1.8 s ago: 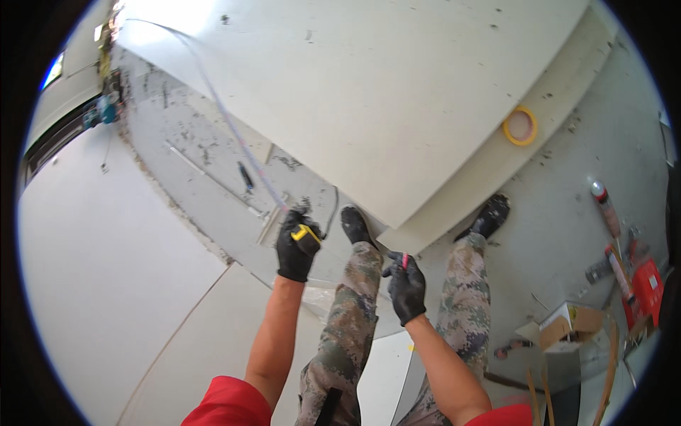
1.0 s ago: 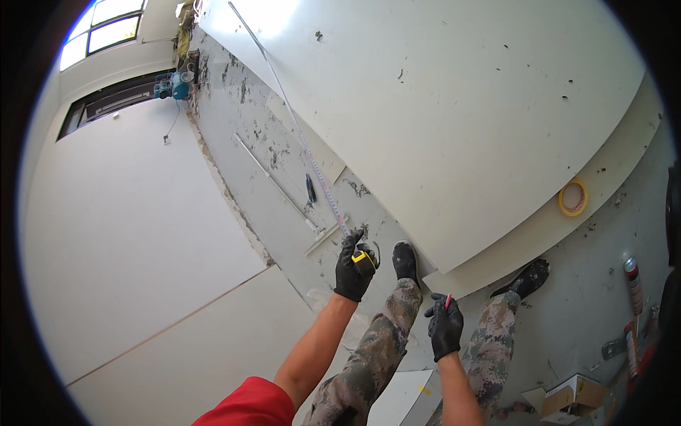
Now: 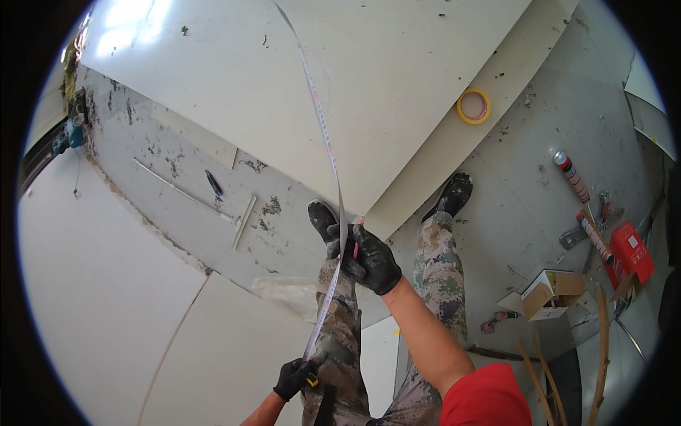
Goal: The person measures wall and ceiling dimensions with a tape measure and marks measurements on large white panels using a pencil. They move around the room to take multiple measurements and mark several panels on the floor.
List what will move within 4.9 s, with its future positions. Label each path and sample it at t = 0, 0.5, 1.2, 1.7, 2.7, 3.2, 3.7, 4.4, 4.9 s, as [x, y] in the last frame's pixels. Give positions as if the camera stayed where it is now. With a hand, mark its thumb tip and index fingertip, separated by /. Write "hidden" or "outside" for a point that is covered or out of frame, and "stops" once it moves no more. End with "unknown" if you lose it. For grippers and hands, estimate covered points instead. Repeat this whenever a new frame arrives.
yellow and black tape measure: [311, 379] [296, 345] [283, 341] [304, 294] [286, 250] [341, 115] [349, 104] [364, 100] [363, 99]
pink pencil: [356, 243] [319, 276] [368, 226] [369, 229] [432, 198] [441, 150] [437, 138] [444, 140] [379, 270]
left hand: [310, 364]/[316, 367] [295, 326]/[300, 325] [286, 321]/[288, 320] [307, 277]/[306, 276] [292, 243]/[290, 241] [350, 112]/[357, 112] [354, 98]/[365, 100] [362, 92]/[372, 93] [366, 94]/[368, 93]
right hand: [358, 226]/[330, 231] [309, 285]/[297, 277] [350, 229]/[344, 220] [353, 232]/[351, 224] [424, 195]/[416, 193] [434, 148]/[431, 144] [428, 137]/[429, 135] [433, 138]/[433, 137] [374, 270]/[366, 273]

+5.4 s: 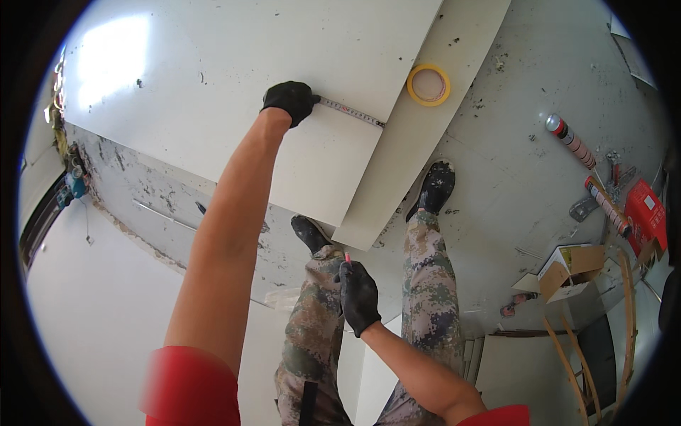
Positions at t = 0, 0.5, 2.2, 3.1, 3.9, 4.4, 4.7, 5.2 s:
yellow and black tape measure: [305, 104] [310, 306] [350, 422] [282, 405] outside outside hidden [134, 403]
left hand: [314, 105]/[316, 104] [313, 294]/[308, 271] [332, 422]/[338, 417] [265, 402]/[270, 398] outside outside [179, 407]/[177, 400] [208, 393]/[208, 387]
right hand: [349, 263]/[341, 264] [312, 288]/[307, 276] unknown

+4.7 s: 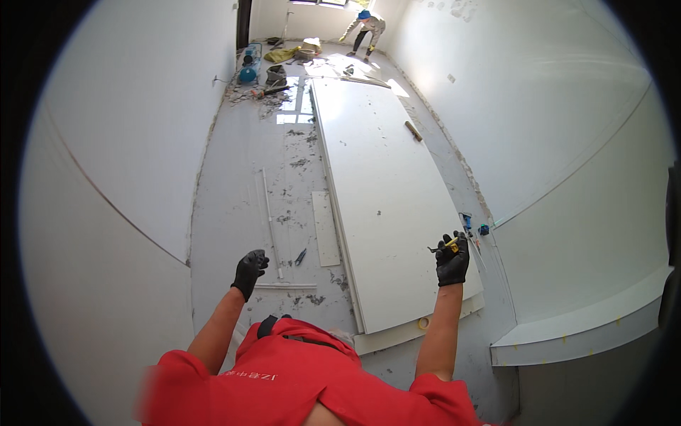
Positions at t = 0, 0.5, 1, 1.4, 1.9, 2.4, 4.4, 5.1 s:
yellow and black tape measure: [451, 246] [382, 246] [365, 207] [380, 239] [352, 186] [323, 183] [325, 108] [309, 137]
left hand: [258, 255]/[263, 254] [192, 279]/[196, 278] [216, 205]/[219, 207] [248, 170]/[248, 173] [248, 154]/[247, 156] [271, 121]/[266, 123] [276, 97]/[274, 101] [286, 129]/[282, 131]
right hand: [460, 238]/[453, 233] [373, 228]/[374, 234] [351, 200]/[359, 203] [368, 230]/[372, 236] [345, 177]/[351, 181] [321, 182]/[325, 190] [325, 107]/[326, 109] [307, 133]/[309, 131]

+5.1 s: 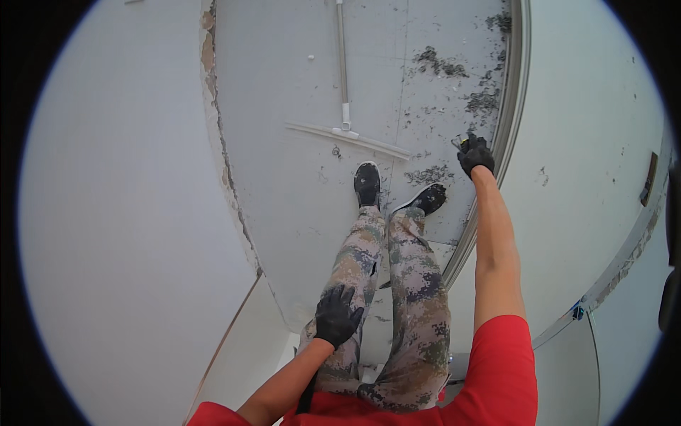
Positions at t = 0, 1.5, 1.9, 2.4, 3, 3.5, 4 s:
yellow and black tape measure: [465, 145] outside hidden hidden hidden hidden hidden
long-handled floor squeegee: [343, 59] [236, 364] [263, 358] [288, 340] [278, 363] [298, 383] [304, 373]
left hand: [360, 309]/[351, 288] [191, 404]/[190, 393] [241, 419]/[246, 420] [280, 411]/[276, 407] [286, 404]/[291, 399] [351, 413]/[351, 412] [340, 424]/[341, 419]
right hand: [460, 153]/[471, 132] outside outside/[205, 422] [192, 403]/[182, 392] [237, 395]/[235, 390] [276, 399]/[277, 396] [291, 393]/[292, 390]

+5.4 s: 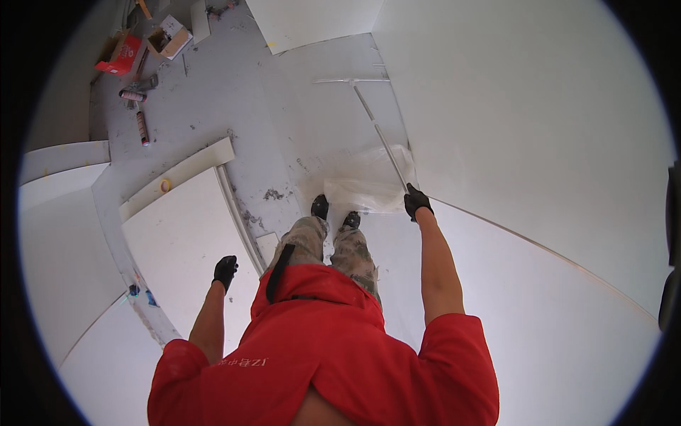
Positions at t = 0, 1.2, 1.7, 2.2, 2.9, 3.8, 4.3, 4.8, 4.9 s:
long-handled floor squeegee: [380, 133] [409, 319] [410, 329] [423, 307] hidden [453, 357] [426, 314] [413, 286] [420, 305]
clear plastic sheet: [370, 183] [392, 268] [394, 258] stops
left hand: [236, 255]/[238, 257] [286, 309]/[283, 309] [355, 290]/[355, 280] [583, 322]/[601, 297] unknown
right hand: [406, 194]/[407, 182] [410, 367]/[414, 358] [402, 385]/[407, 377] [422, 350]/[422, 343] [482, 366]/[483, 358] [454, 398]/[455, 391] [436, 363]/[440, 353] [434, 327]/[433, 315] [438, 349]/[437, 339]

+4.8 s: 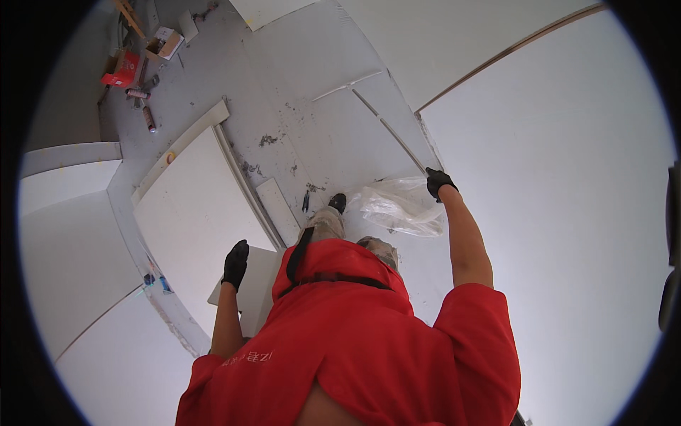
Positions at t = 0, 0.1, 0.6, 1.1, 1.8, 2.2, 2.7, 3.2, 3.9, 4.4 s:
long-handled floor squeegee: [387, 126] [408, 158] [453, 260] [396, 162] [414, 168] [435, 235] [450, 165] [460, 261] [382, 186] [382, 180]
clear plastic sheet: [402, 207] [402, 207] [430, 225] [470, 347] stops
left hand: [246, 248]/[248, 241] [260, 253]/[265, 245] [350, 220]/[349, 216] [366, 238]/[362, 236] [379, 295]/[376, 291] [426, 363]/[426, 359] [473, 308]/[468, 303] [456, 308]/[456, 303] [471, 306]/[470, 300] [428, 303]/[431, 298]
right hand: [433, 179]/[427, 169] [452, 222]/[447, 212] [485, 329]/[484, 319] [447, 211]/[442, 197] [448, 196]/[445, 185] [464, 246]/[459, 243] [485, 169]/[482, 168] [504, 249]/[494, 237] [405, 180]/[410, 180] [446, 177]/[431, 165]

